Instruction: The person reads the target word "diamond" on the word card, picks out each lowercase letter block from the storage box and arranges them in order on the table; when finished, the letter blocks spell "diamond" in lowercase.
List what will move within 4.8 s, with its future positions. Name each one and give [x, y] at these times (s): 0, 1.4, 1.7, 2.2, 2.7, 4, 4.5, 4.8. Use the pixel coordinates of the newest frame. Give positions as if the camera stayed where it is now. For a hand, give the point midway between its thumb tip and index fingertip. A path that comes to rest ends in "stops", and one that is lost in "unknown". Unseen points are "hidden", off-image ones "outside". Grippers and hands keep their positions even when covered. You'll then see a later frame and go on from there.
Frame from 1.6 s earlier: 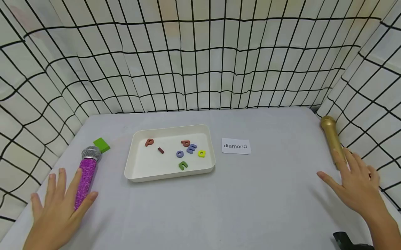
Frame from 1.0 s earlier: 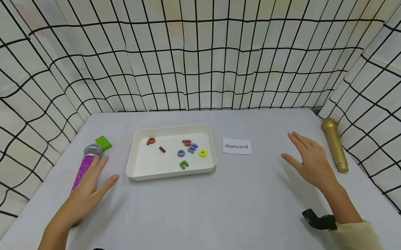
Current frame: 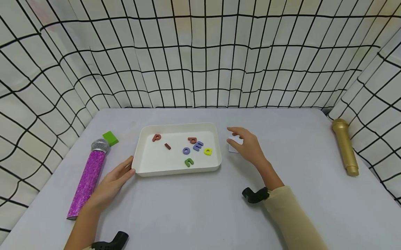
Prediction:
red letter d block: [192, 140] [192, 140] [192, 140] [190, 144] [191, 144] [215, 145] [233, 154] [233, 159]
right hand: [220, 134] [186, 139] [186, 139] [183, 142] [181, 144] [206, 148] [224, 158] [224, 161]

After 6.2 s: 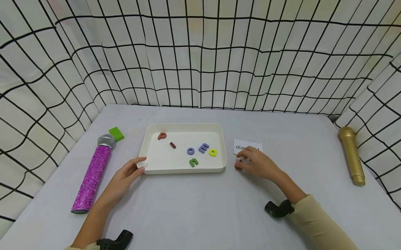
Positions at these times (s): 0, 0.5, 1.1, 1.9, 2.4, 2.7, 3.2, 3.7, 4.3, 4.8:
dark red letter i block: [173, 145] [173, 145] [173, 145] [173, 145] [173, 145] [173, 145] [173, 145] [173, 145] [177, 144] [197, 146]
right hand: [229, 162] [219, 153] [185, 154] [165, 148] [163, 145] [162, 145] [163, 147] [163, 147] [168, 146] [188, 148]

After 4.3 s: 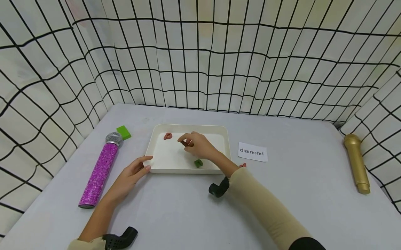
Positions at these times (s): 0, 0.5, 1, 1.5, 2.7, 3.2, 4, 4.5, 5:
dark red letter i block: [184, 144] [203, 147] [235, 156] [250, 163] [248, 167] [248, 167] hidden hidden hidden
right hand: [175, 145] [194, 149] [224, 157] [241, 164] [238, 168] [238, 169] [220, 152] [209, 152] [209, 156]

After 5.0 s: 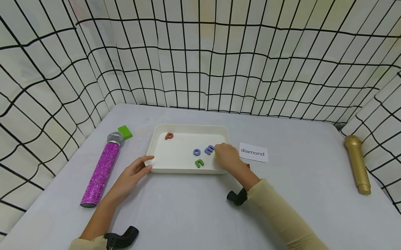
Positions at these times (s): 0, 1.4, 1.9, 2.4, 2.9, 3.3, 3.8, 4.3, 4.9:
yellow letter a block: [217, 156] [210, 157] [232, 158] [259, 166] [254, 168] stops
right hand: [210, 156] [202, 158] [224, 159] [250, 166] [246, 169] [245, 170] [246, 166] [227, 149] [201, 149]

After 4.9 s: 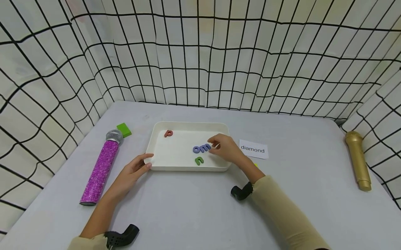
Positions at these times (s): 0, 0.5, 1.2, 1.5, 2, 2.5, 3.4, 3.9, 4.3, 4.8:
blue letter m block: [206, 148] [206, 148] [204, 149] [204, 150] [208, 151] [220, 152] [264, 165] [264, 168] stops
right hand: [201, 147] [198, 148] [197, 149] [197, 151] [201, 151] [213, 154] [257, 165] [257, 168] stops

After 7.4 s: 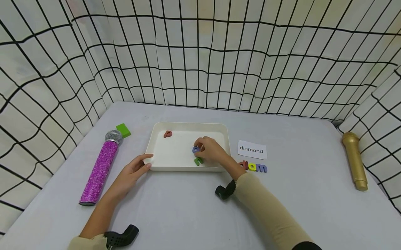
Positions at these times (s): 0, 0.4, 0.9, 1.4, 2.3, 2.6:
blue letter o block: [195, 149] [205, 148] [240, 150] [271, 162] [271, 168] [271, 168]
right hand: [187, 151] [195, 149] [229, 152] [260, 162] [259, 169] [259, 169]

